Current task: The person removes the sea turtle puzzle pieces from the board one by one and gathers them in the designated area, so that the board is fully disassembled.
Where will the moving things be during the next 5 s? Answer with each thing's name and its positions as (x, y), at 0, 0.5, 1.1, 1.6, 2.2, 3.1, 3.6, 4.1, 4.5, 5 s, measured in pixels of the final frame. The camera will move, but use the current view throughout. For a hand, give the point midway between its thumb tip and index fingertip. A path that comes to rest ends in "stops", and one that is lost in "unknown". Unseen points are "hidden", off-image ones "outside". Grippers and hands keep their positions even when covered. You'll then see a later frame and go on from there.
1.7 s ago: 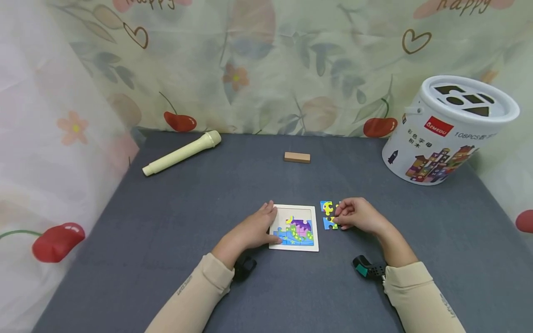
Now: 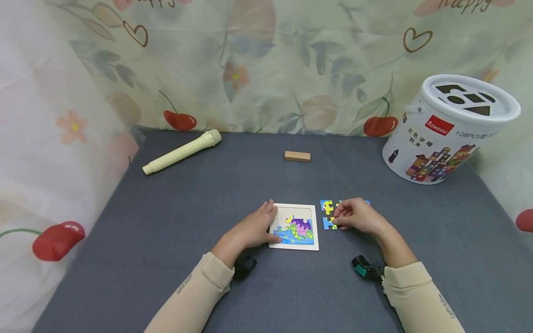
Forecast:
green, yellow and purple puzzle piece: (293, 226) (293, 226) (293, 226) (293, 226) (293, 224) (292, 222) (298, 219) (331, 222) (347, 223) (351, 224)
right hand: (331, 219) (331, 218) (303, 213) (294, 218) (293, 218) (292, 216) (298, 212) (327, 213) (343, 214) (348, 216)

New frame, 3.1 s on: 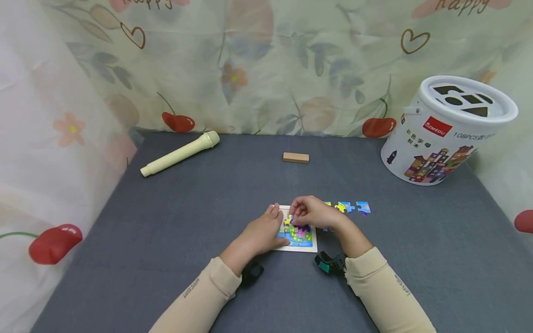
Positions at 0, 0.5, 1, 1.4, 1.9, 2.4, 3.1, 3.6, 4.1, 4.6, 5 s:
green, yellow and purple puzzle piece: (291, 224) (297, 221) (329, 223) (345, 225) (350, 226) stops
right hand: (290, 218) (297, 213) (325, 214) (342, 215) (346, 217) (346, 219) (349, 219) (349, 219) (346, 215) (316, 210) (305, 217)

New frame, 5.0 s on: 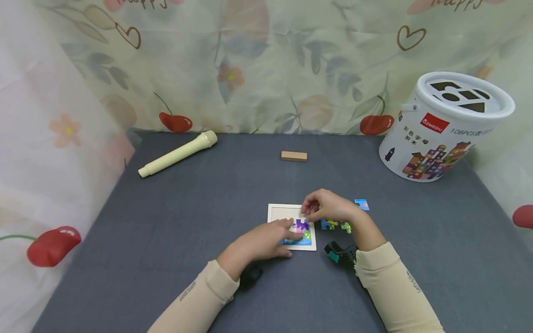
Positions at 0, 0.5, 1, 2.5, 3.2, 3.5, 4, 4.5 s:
purple and pink puzzle piece: (302, 225) (300, 224) (300, 224) (310, 224) (347, 221) (359, 222) (365, 223) (365, 222)
right hand: (303, 215) (299, 222) (299, 221) (309, 216) (342, 214) (356, 214) (365, 216) (364, 216)

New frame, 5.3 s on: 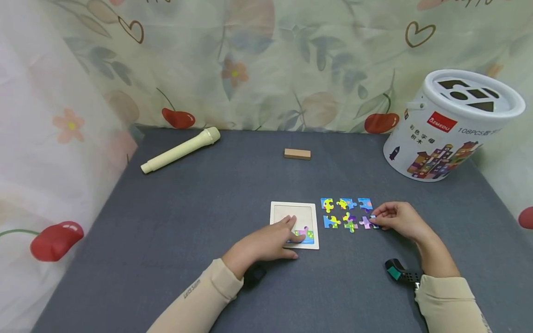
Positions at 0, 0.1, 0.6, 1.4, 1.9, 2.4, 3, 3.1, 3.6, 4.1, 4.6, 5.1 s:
blue corner puzzle piece: hidden hidden hidden (280, 236) (280, 236) (280, 236) (280, 236) (280, 236) (280, 235) (282, 234) (290, 233) (310, 235)
right hand: (368, 216) (368, 216) (367, 216) (344, 210) (297, 210) (281, 226) (281, 228) (281, 228) (281, 226) (282, 224) (290, 222) (309, 224)

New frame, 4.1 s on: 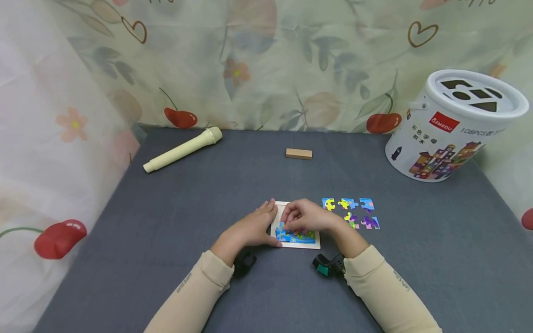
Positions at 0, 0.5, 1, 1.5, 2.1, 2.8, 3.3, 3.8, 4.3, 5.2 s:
blue corner puzzle piece: (283, 233) (292, 233) (312, 235) (328, 238) (334, 239) stops
right hand: (283, 224) (292, 221) (310, 224) (326, 228) (332, 230) (335, 232) (336, 233) (335, 233) (334, 233) (294, 221)

